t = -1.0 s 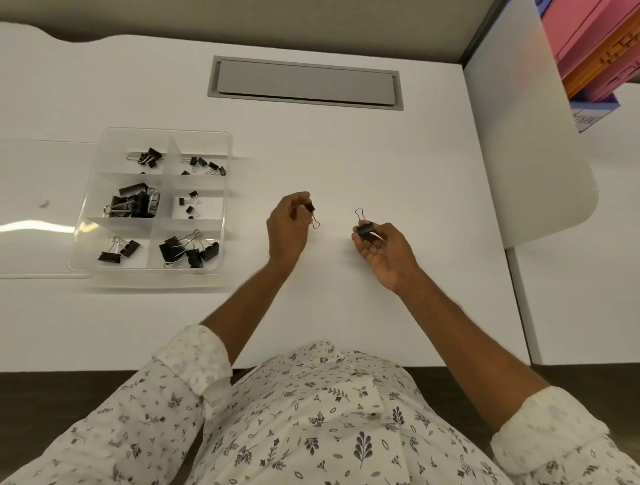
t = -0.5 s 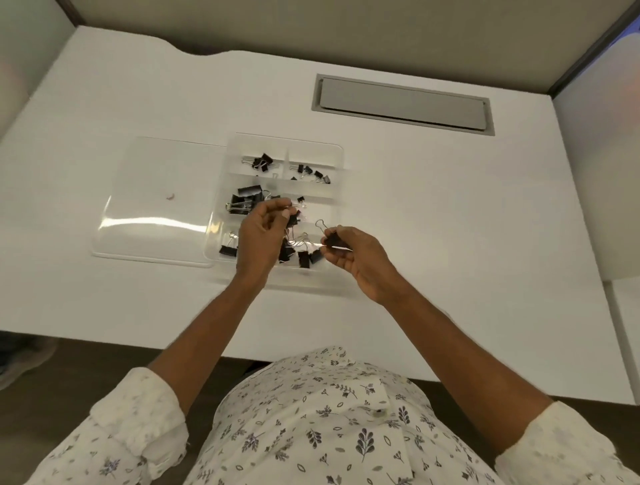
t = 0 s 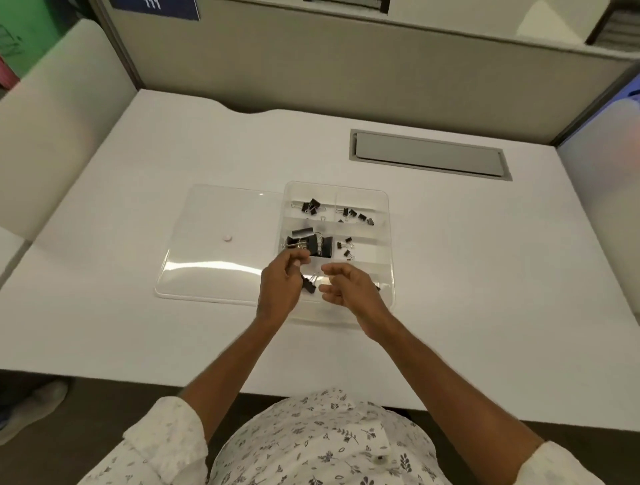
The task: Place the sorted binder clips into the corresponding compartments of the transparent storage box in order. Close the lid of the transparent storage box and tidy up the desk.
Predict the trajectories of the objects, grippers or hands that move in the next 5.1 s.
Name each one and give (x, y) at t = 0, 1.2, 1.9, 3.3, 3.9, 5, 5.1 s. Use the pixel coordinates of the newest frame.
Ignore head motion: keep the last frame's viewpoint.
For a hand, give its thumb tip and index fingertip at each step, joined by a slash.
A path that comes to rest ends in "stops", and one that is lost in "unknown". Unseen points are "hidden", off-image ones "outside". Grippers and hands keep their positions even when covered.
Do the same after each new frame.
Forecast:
transparent plastic box lid: (223, 242) (223, 242) (214, 240) (342, 246) (345, 238) (339, 238) (340, 237)
left hand: (295, 265)/(307, 255) (220, 283)/(214, 258) (160, 251)/(157, 239) (323, 299)/(307, 255) (327, 277)/(298, 237) (319, 270)/(282, 234) (319, 259)/(278, 223)
right hand: (335, 278)/(324, 269) (225, 295)/(230, 276) (192, 306)/(216, 274) (384, 287)/(398, 271) (391, 283)/(394, 266) (389, 286)/(379, 266) (387, 274)/(380, 254)

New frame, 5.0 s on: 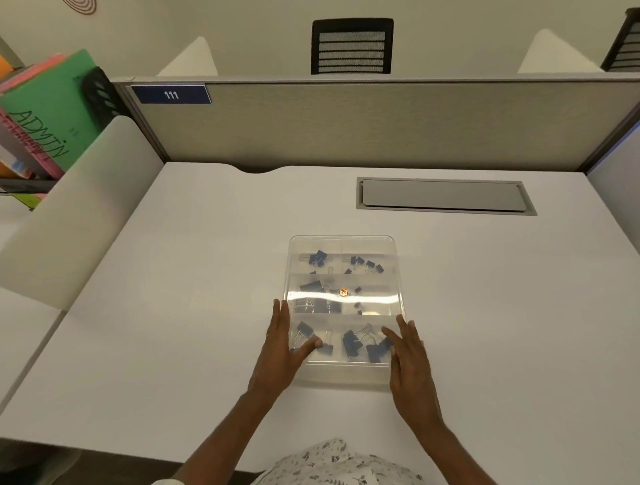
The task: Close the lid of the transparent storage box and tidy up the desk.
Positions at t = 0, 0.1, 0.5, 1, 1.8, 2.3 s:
left hand: (320, 337)/(284, 298) (318, 327)/(278, 288) (336, 258)/(317, 238) (337, 265)/(319, 239) (341, 328)/(327, 289) (324, 316)/(327, 284)
right hand: (398, 350)/(386, 328) (395, 338)/(386, 314) (345, 259)/(367, 231) (345, 261)/(366, 235) (357, 344)/(369, 310) (351, 335)/(363, 306)

